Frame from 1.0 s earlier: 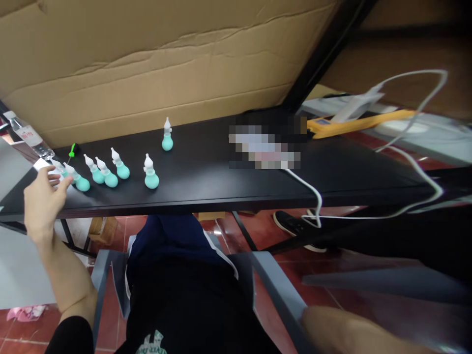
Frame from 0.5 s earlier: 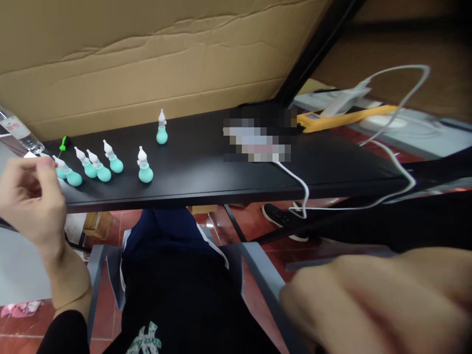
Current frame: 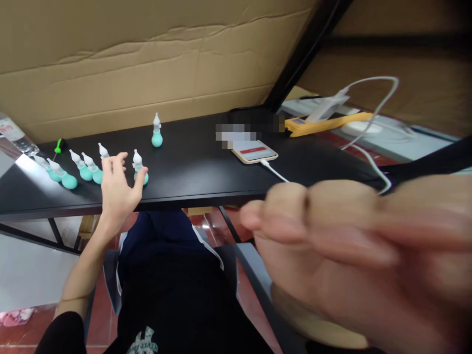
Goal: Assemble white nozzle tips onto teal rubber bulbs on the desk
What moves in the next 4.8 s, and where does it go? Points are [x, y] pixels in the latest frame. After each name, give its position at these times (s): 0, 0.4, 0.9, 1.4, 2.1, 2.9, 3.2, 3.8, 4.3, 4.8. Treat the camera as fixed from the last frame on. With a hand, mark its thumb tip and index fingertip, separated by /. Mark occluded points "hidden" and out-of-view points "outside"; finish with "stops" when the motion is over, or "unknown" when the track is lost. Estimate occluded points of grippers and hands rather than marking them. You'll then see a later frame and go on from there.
teal rubber bulb: [142, 178] [149, 185] [141, 194] [152, 184] [151, 191] [139, 186] [137, 174] stops
white nozzle tip: [136, 157] [150, 170] [175, 194] [202, 162] stops
clear plastic collar: [138, 166] [147, 177] [165, 196] [160, 181] [159, 188] [202, 153] [222, 148] [215, 158] stops
left hand: [140, 170]/[131, 160] [159, 188]/[168, 180] [161, 199]/[163, 192] [159, 186]/[152, 185] [158, 193]/[155, 187] [152, 196]/[155, 185] [143, 178]/[146, 172] [146, 182]/[141, 170] [121, 162]/[119, 153] [126, 165]/[115, 150]
right hand: [379, 225]/[293, 219] [167, 183]/[163, 182] [162, 193]/[163, 202] [198, 163]/[199, 164] [154, 191]/[159, 194] [195, 157]/[198, 155] [223, 150]/[216, 141] [214, 163]/[207, 147] [217, 155]/[211, 132] [216, 154]/[207, 131]

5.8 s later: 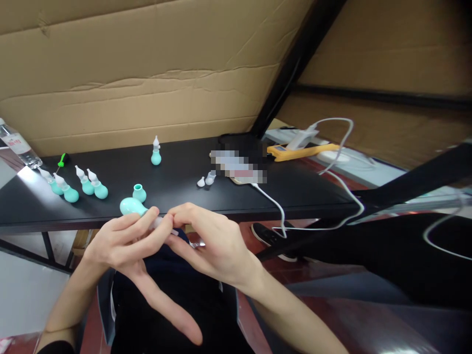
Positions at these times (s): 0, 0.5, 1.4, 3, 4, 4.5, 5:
teal rubber bulb: [132, 206] [133, 223] hidden [78, 238] [128, 185] stops
white nozzle tip: [171, 231] [169, 232] hidden [202, 189] stops
clear plastic collar: [158, 223] [156, 230] [151, 214] [242, 228] [217, 185] stops
left hand: [190, 329]/[194, 260] [157, 227]/[160, 223] [142, 211]/[151, 203] [174, 228]/[163, 210] [125, 189]/[130, 172] [108, 178]/[104, 161] [103, 177]/[103, 159]
right hand: [163, 231]/[171, 240] [166, 234]/[158, 231] [200, 189]/[196, 190] [245, 220]/[220, 226] [216, 183]/[220, 183] [220, 179]/[226, 184] [216, 181]/[219, 189]

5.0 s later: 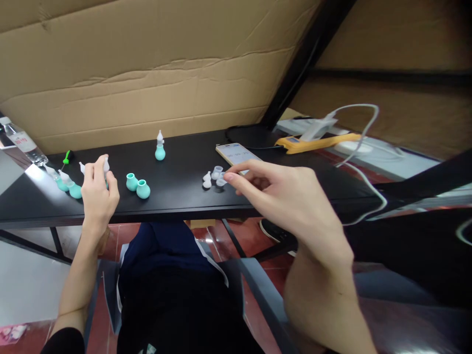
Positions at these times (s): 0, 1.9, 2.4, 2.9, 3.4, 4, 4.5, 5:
teal rubber bulb: [105, 184] [172, 239] [111, 206] [118, 183] stops
clear plastic collar: hidden [186, 238] [195, 186] [198, 183] [199, 186] [195, 186] stops
left hand: [107, 173]/[106, 155] [173, 240]/[177, 255] [117, 203]/[109, 178] [122, 186]/[124, 162] [124, 189]/[121, 163] [122, 189]/[122, 169] [121, 186]/[118, 184] [121, 191]/[115, 172]
right hand: [222, 175]/[226, 184] [166, 206]/[199, 242] [185, 179]/[203, 197] [188, 182]/[200, 189] [189, 183]/[201, 193] [191, 182]/[207, 195] [226, 182]/[241, 198] [225, 195]/[233, 193]

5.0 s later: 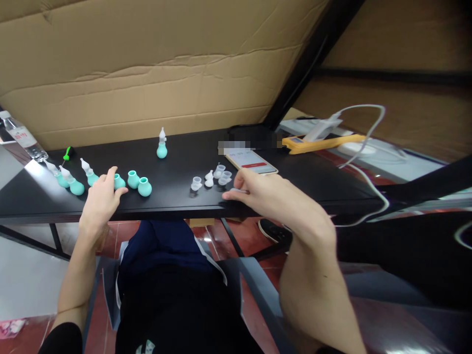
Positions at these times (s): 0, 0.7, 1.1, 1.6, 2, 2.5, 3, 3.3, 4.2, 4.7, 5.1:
teal rubber bulb: [145, 187] [145, 185] [155, 192] [158, 188] [159, 193] [163, 195] [170, 195] [169, 194] [162, 192] [162, 195] [165, 196]
white nozzle tip: [233, 191] [227, 193] stops
clear plastic collar: [196, 183] [196, 183] [196, 183] [196, 183] [196, 183] [173, 191] [179, 190] [178, 188] [171, 188] [173, 189] [175, 193]
left hand: [121, 188]/[116, 169] [144, 190]/[142, 187] [152, 196]/[154, 193] [154, 195]/[157, 186] [159, 198]/[156, 194] [167, 197]/[173, 190] [174, 199]/[176, 196] [169, 196]/[173, 193] [158, 193]/[165, 190] [163, 195]/[165, 193] [164, 198]/[164, 192]
right hand: [227, 193]/[235, 191] [233, 194]/[233, 197] [223, 195]/[224, 197] [217, 183]/[215, 185] [199, 182]/[195, 185] [180, 192]/[176, 194] [183, 191]/[183, 195] [176, 194]/[178, 196] [169, 195]/[168, 196] [161, 194]/[173, 198] [162, 193]/[176, 200]

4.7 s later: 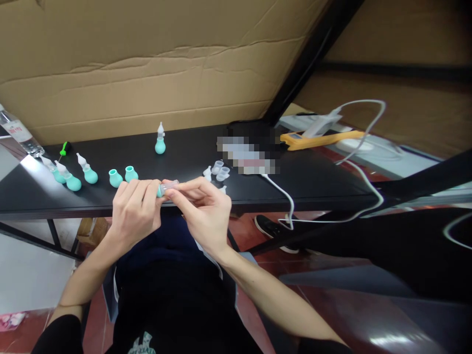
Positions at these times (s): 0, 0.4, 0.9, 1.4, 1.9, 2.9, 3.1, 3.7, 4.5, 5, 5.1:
white nozzle tip: [207, 179] [207, 179] [207, 179] [207, 179] [207, 179] [207, 179] [207, 179] [207, 179] [205, 180] [188, 175] [187, 176]
clear plastic collar: [170, 185] [172, 189] [169, 194] [159, 182] [160, 179] [164, 174] [164, 173] [169, 174] [172, 176] [179, 181] [178, 181]
left hand: [160, 191]/[162, 189] [161, 194]/[161, 188] [154, 194]/[161, 194] [155, 188]/[155, 188] [160, 185]/[165, 179] [162, 186]/[168, 164] [163, 187]/[169, 164] [165, 187]/[172, 169] [166, 188]/[175, 173] [169, 191]/[180, 178] [174, 193]/[180, 180]
right hand: [158, 190]/[170, 194] [159, 188]/[173, 196] [153, 201]/[171, 208] [220, 176]/[216, 177] [229, 167]/[221, 165] [212, 172]/[200, 173] [213, 174]/[200, 175] [215, 170]/[207, 168] [208, 178]/[202, 177] [189, 174]/[184, 176] [189, 175]/[185, 179]

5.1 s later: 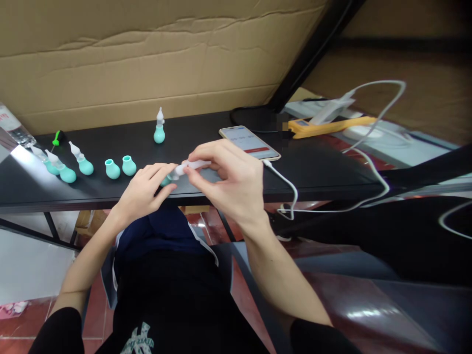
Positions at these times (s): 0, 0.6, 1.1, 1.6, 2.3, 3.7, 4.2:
teal rubber bulb: [166, 181] [165, 188] [148, 216] [139, 222] [157, 180] [155, 171] [155, 171]
teal rubber bulb: [128, 166] [128, 166] [128, 166] [128, 166] [128, 166] [130, 165] [150, 197]
white nozzle tip: [187, 165] [182, 179] [171, 192] [166, 178] [161, 166] [156, 151] [156, 151]
clear plastic collar: [225, 163] [225, 163] [225, 163] [225, 163] [225, 163] [222, 155] [171, 183]
clear plastic collar: [177, 172] [174, 182] [169, 199] [165, 185] [160, 173] [156, 161] [156, 161]
left hand: [172, 184]/[179, 171] [179, 195]/[179, 183] [183, 192]/[165, 216] [184, 197]/[165, 219] [165, 173]/[167, 168] [130, 169]/[129, 161] [156, 189]/[162, 188]
right hand: [189, 164]/[184, 169] [179, 181]/[194, 181] [179, 193]/[178, 201] [172, 201]/[169, 215] [218, 146]/[224, 149] [226, 153]/[223, 158] [174, 184]/[168, 187]

